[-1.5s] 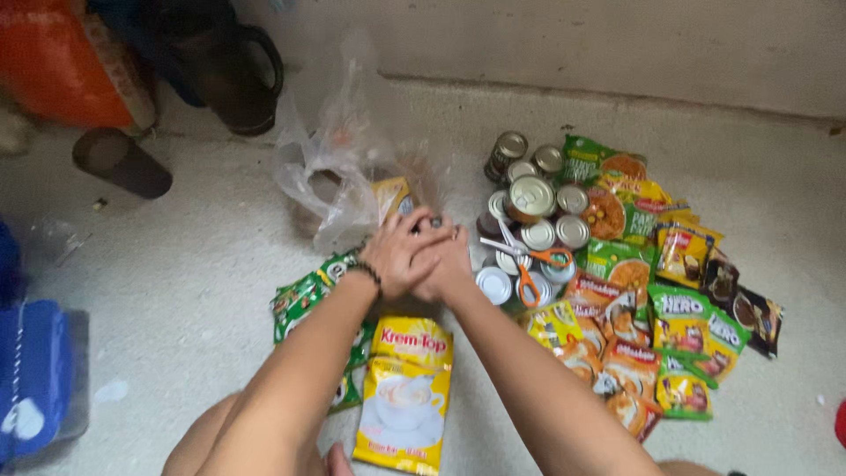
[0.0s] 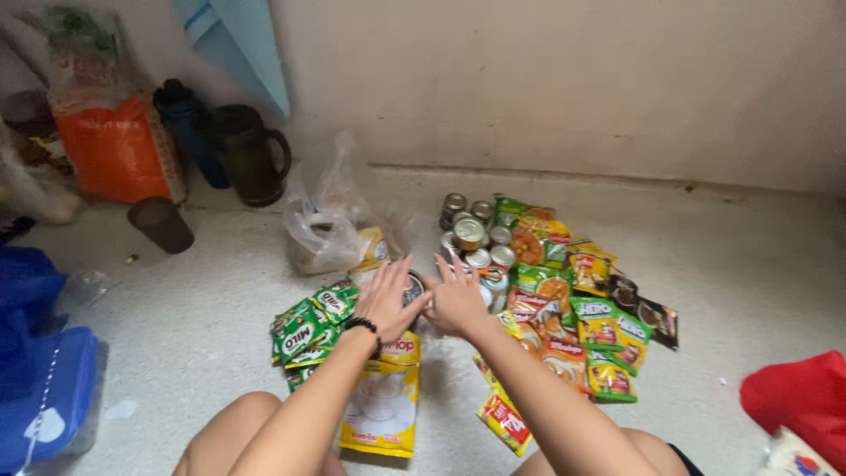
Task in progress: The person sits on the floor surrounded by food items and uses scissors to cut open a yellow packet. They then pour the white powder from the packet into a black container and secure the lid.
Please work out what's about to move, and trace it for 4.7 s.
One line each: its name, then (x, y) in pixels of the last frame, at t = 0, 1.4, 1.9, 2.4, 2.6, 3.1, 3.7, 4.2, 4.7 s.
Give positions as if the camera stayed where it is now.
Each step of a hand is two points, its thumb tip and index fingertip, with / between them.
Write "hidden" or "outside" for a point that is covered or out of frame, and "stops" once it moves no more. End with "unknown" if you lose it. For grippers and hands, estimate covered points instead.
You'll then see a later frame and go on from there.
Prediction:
brown Maskape coffee sachets: (531, 311) (527, 309) (520, 309) (521, 297) (523, 296) (529, 291) (535, 316) (548, 295) (544, 283)
brown Maskape coffee sachets: (562, 357) (546, 354) (585, 305) (550, 382) (543, 401) (547, 401) (546, 339) (549, 327) (550, 381)
left hand: (428, 301)/(407, 262) (526, 345)/(512, 269) (524, 330)/(513, 288) (529, 314)/(510, 269) (529, 310)/(513, 268) (520, 306)/(520, 265) (539, 317)/(532, 281) (535, 343)/(526, 275) (531, 300)/(527, 232)
right hand: (423, 310)/(424, 273) (547, 351)/(545, 283) (592, 291)/(595, 284) (550, 357)/(558, 343) (547, 390)/(547, 367) (547, 382)/(546, 368) (561, 342)/(562, 327) (545, 319)/(585, 296) (540, 266)/(579, 231)

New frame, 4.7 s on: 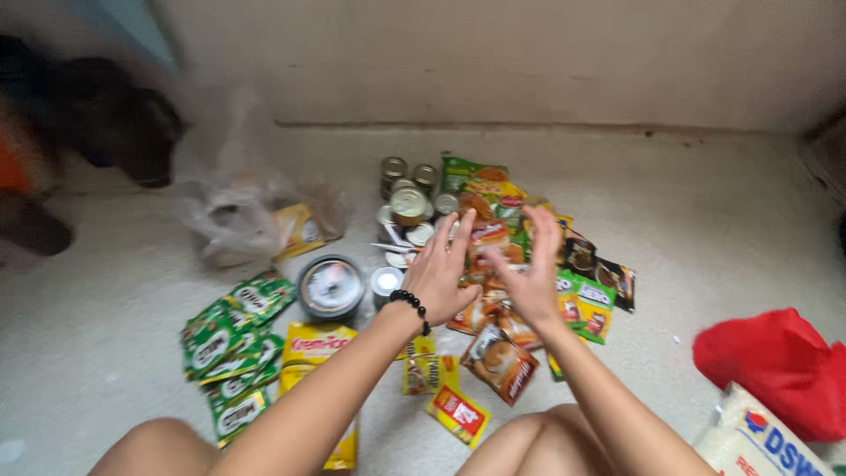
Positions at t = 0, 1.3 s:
left hand: (475, 292)/(466, 212) (351, 289)/(289, 222)
right hand: (484, 252)/(527, 206) (341, 274)/(359, 213)

